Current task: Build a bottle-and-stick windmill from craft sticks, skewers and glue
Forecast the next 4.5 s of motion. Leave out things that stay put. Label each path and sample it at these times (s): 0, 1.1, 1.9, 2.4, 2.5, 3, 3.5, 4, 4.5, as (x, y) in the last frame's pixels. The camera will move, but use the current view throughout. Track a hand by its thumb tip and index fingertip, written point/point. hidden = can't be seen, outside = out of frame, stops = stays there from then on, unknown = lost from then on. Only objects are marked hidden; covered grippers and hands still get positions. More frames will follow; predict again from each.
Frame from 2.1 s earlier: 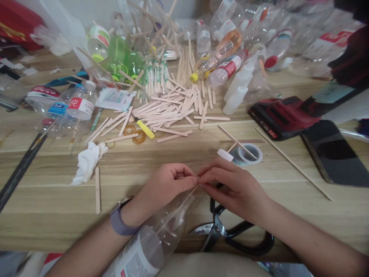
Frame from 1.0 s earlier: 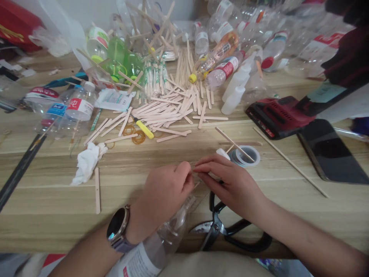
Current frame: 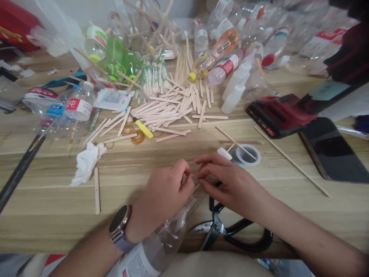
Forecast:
right hand: (203, 177)/(199, 183) (203, 181)/(200, 184) (200, 185)/(194, 188) (199, 186)/(191, 187) (199, 186)/(192, 188) (202, 182)/(198, 188) (201, 182)/(197, 185) (202, 182)/(198, 185) (202, 175)/(205, 182)

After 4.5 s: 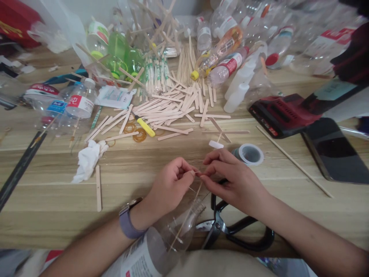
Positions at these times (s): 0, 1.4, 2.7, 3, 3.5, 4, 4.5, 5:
skewer rotor with white cap and craft-stick blades: (204, 176) (206, 178) (209, 178) (212, 179) (212, 176) (211, 176) (208, 180) (202, 172)
thin thread: (197, 173) (203, 175) (203, 175) (209, 181) (210, 179) (209, 180) (206, 180) (201, 176)
left hand: (194, 173)/(193, 176) (198, 177)/(201, 181) (198, 181)/(200, 188) (200, 191)/(201, 201) (204, 195)/(204, 202) (210, 177)/(209, 177) (211, 179)/(204, 180) (202, 168)/(197, 173)
right hand: (205, 173)/(208, 181) (205, 174)/(198, 176) (206, 171)/(207, 179) (211, 160)/(210, 167) (211, 159)/(211, 165) (208, 161)/(206, 165) (202, 166)/(201, 174) (206, 179)/(208, 191)

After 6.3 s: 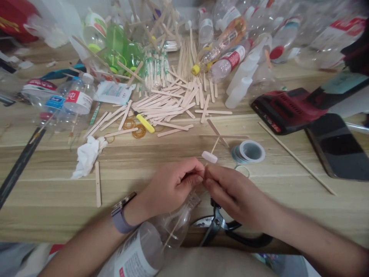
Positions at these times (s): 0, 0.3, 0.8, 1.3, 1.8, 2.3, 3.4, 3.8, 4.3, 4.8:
skewer rotor with white cap and craft-stick blades: (200, 176) (199, 173) (199, 178) (200, 172) (198, 177) (197, 171) (194, 168) (198, 170) (200, 174) (203, 173)
thin thread: (204, 177) (200, 180) (203, 178) (200, 180) (201, 178) (197, 176) (194, 175) (197, 175) (198, 178) (201, 178)
left hand: (199, 176)/(199, 184) (199, 169)/(196, 174) (197, 179)/(200, 187) (197, 163)/(189, 168) (201, 174)/(198, 184) (195, 162)/(192, 163) (194, 171)/(191, 179) (197, 172)/(194, 180) (192, 174)/(193, 183) (198, 175)/(196, 185)
right hand: (208, 182)/(217, 193) (205, 173)/(216, 187) (205, 186)/(202, 191) (211, 168)/(216, 184) (201, 180)/(212, 195) (200, 171)/(213, 184) (199, 176)/(198, 175) (200, 174)/(200, 178) (205, 180)/(212, 192) (209, 181)/(221, 191)

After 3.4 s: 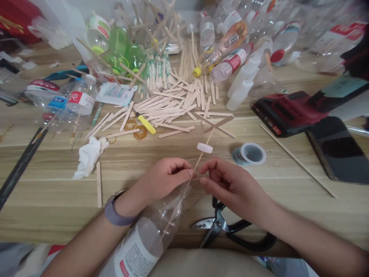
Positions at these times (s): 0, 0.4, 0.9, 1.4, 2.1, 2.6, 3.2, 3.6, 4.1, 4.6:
clear plastic bottle with red and white label: (146, 237) (150, 238) (150, 239) (152, 241) (151, 240) (152, 242) (151, 245) (153, 247) (152, 248) (152, 245)
skewer rotor with white cap and craft-stick blades: (195, 169) (200, 172) (201, 175) (204, 174) (203, 174) (203, 176) (204, 180) (203, 187) (203, 190) (204, 181)
thin thread: (195, 176) (198, 176) (199, 180) (202, 180) (202, 177) (203, 177) (203, 180) stops
left hand: (195, 172)/(192, 180) (198, 173)/(195, 182) (194, 175)/(194, 184) (199, 176)/(198, 186) (198, 175)/(204, 184) (200, 175)/(209, 179) (204, 179)/(210, 183) (209, 183)/(210, 188) (207, 186)/(208, 189) (197, 182)/(201, 187)
right hand: (201, 178)/(199, 176) (202, 175)/(201, 179) (206, 181)/(214, 194) (211, 183)/(223, 193) (205, 175)/(219, 189) (202, 173)/(210, 186) (198, 177)/(206, 185) (203, 182)/(214, 194) (202, 187)/(201, 182) (208, 172)/(209, 161)

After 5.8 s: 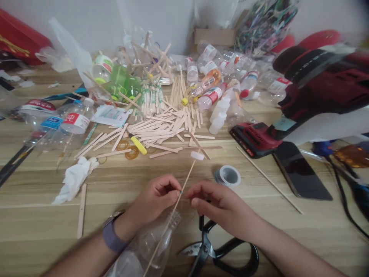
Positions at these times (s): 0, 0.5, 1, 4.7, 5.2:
clear plastic bottle with red and white label: (144, 254) (148, 241) (147, 240) (153, 235) (159, 229)
skewer rotor with white cap and craft-stick blades: (183, 189) (180, 184) (178, 184) (181, 182) (182, 180)
glue bottle with yellow-green label: (218, 123) (218, 123) (218, 121) (213, 206) (214, 211)
thin thread: (182, 192) (178, 188) stops
left hand: (183, 192)/(177, 197) (178, 190)/(175, 192) (176, 189)/(172, 191) (177, 190)/(174, 194) (180, 189)/(174, 194)
right hand: (188, 200)/(185, 203) (225, 139)/(225, 135) (212, 127)/(217, 124) (198, 222)/(201, 198) (192, 235)/(200, 198)

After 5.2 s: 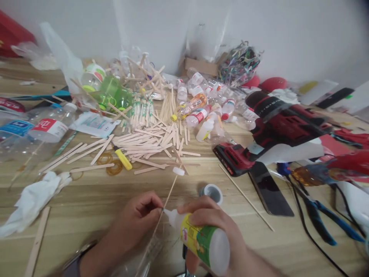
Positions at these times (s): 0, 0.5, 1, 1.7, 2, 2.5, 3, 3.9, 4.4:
clear plastic bottle with red and white label: (138, 263) (139, 262) (139, 261) (142, 257) (136, 265) (132, 273) (132, 273) (138, 264) (138, 263)
glue bottle with yellow-green label: (199, 239) (200, 236) (200, 234) (201, 236) (210, 230) (208, 232) (200, 208) (214, 170) (214, 170)
right hand: (177, 269)/(186, 226) (178, 261)/(189, 223) (180, 255)/(190, 221) (181, 264)/(186, 218) (193, 263)/(192, 215) (185, 257)/(189, 215) (206, 224)/(207, 198) (227, 175)/(228, 166) (262, 176)/(272, 186)

